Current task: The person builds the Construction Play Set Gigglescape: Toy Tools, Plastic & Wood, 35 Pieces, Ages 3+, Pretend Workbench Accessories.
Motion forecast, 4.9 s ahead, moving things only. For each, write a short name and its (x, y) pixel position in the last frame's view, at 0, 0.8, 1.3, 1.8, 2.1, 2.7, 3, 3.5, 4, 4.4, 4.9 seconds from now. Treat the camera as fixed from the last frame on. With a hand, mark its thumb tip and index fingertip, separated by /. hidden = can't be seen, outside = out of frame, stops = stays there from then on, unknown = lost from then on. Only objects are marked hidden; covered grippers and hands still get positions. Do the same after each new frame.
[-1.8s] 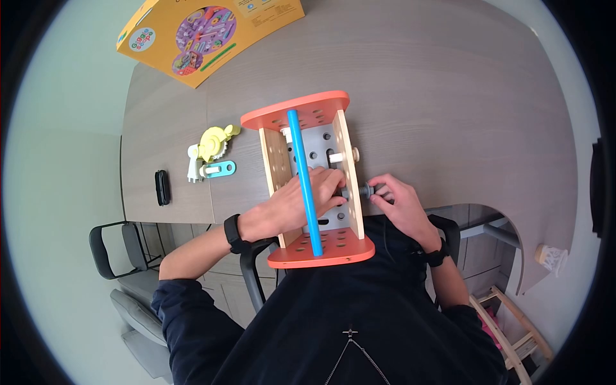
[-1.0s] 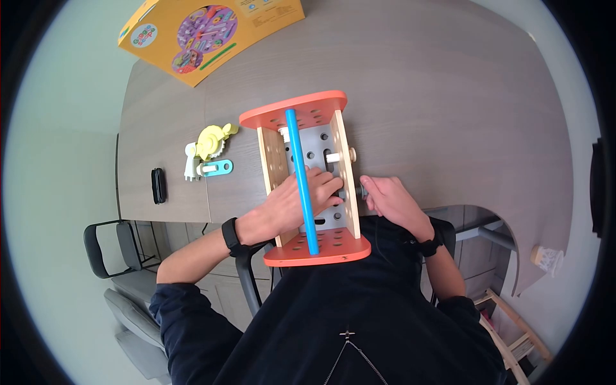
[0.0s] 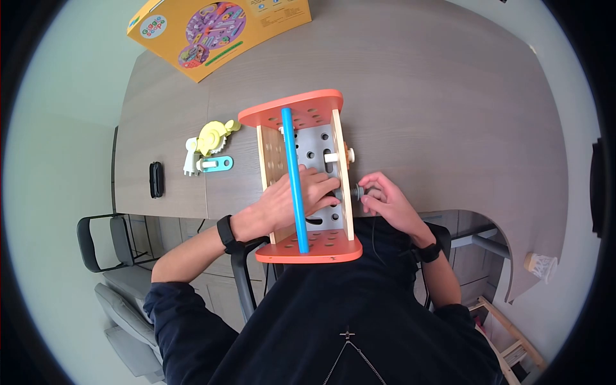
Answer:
right hand: (364, 194)/(360, 187) (360, 195)/(357, 193) (358, 196)/(356, 191) (358, 200)/(358, 197) (355, 194)/(354, 190) (354, 200)/(354, 196) (355, 191)/(351, 191) (355, 188)/(350, 197) (350, 193)/(348, 191) (351, 196)/(350, 192) (348, 195)/(349, 198)

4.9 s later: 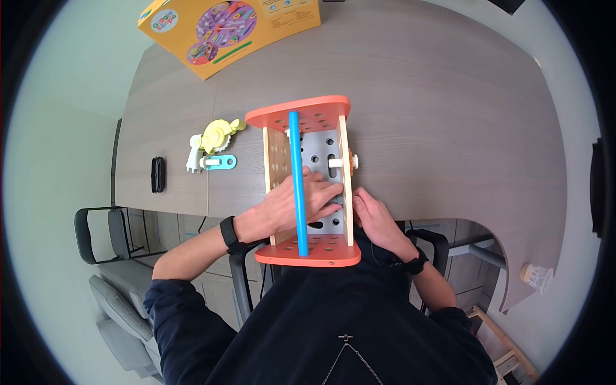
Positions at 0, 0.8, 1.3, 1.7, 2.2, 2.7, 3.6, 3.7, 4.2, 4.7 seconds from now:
wooden toy toolbox workbench with orange ends: (305, 181) (308, 166) (308, 102) (312, 135) (304, 137) (299, 142) stops
white toy bolt: (209, 163) (209, 163) (209, 163) (209, 163) (209, 163) (208, 161) (355, 136) (358, 137) (362, 138) (362, 142)
left hand: (336, 207)/(334, 192) (300, 189)/(301, 176) (190, 132)/(226, 118) (237, 153)/(263, 145) (235, 166)/(229, 148) (206, 171)/(197, 156) (369, 148)/(341, 130) (373, 148)/(345, 131) (370, 153)/(352, 129) (361, 153)/(360, 103)
right hand: (353, 200)/(352, 203) (349, 198)/(351, 164) (374, 165)/(360, 135) (353, 170)/(316, 169) (349, 169)/(315, 166) (340, 181)/(311, 174) (393, 144)/(358, 134) (389, 143)/(356, 136) (374, 145)/(371, 132) (370, 157)/(365, 139)

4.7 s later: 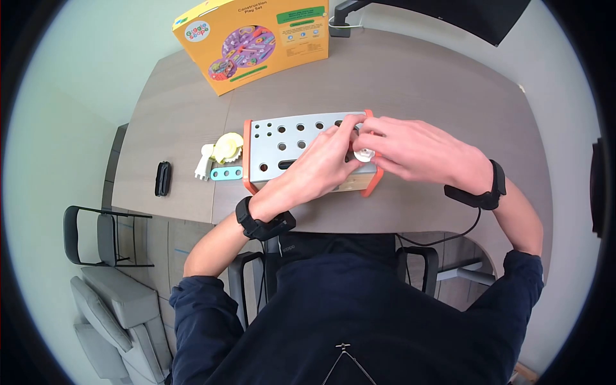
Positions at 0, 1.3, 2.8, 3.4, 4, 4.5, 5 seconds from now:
left hand: (363, 162)/(363, 121) (359, 164)/(352, 133) (355, 171)/(352, 125) (362, 173)/(356, 110) (362, 167)/(356, 133) (357, 164)/(356, 129) (356, 163)/(354, 113)
right hand: (372, 161)/(368, 146) (360, 155)/(371, 143) (361, 160)/(366, 148) (366, 155)/(374, 144) (375, 158)/(378, 146) (371, 157)/(377, 147) (369, 154)/(386, 149)

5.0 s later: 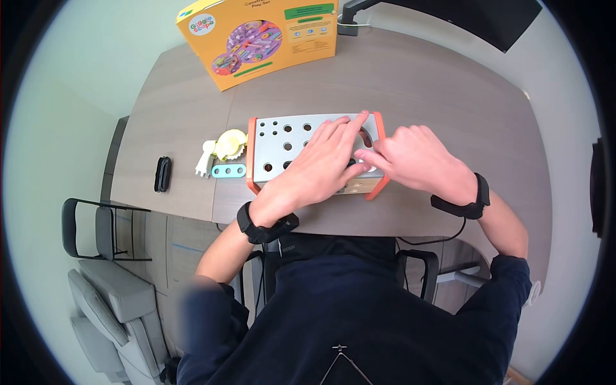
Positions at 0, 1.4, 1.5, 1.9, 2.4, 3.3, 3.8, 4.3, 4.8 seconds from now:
yellow toy circular saw with white mount: (229, 144) (229, 144) (229, 144) (226, 143) (199, 99) (248, 136) (255, 141) stops
teal three-hole toy plank: (228, 170) (228, 170) (228, 170) (228, 170) (228, 170) (228, 170) (228, 172) (229, 174) (221, 148)
left hand: (362, 166)/(362, 115) (332, 159)/(338, 126) (264, 132)/(264, 106) (209, 155)/(202, 151) (235, 111)/(242, 107) (258, 127)/(259, 110) (261, 131)/(260, 113) (227, 165)/(229, 142) (211, 160)/(192, 130)
right hand: (376, 158)/(393, 153) (358, 154)/(381, 152) (358, 155)/(380, 152) (355, 156)/(385, 152) (306, 86)/(337, 94) (216, 95)/(238, 109) (233, 107)/(247, 112) (276, 76)/(296, 86) (298, 168)/(305, 160)

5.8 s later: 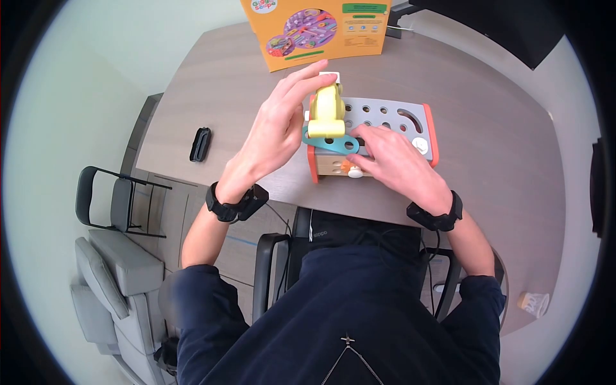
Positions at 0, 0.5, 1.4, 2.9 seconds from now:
yellow toy circular saw with white mount: (326, 109) (328, 121) (328, 122) (330, 103)
left hand: (291, 111)/(335, 80) (286, 132)/(334, 107) (332, 166)/(300, 95) (319, 105)/(281, 56)

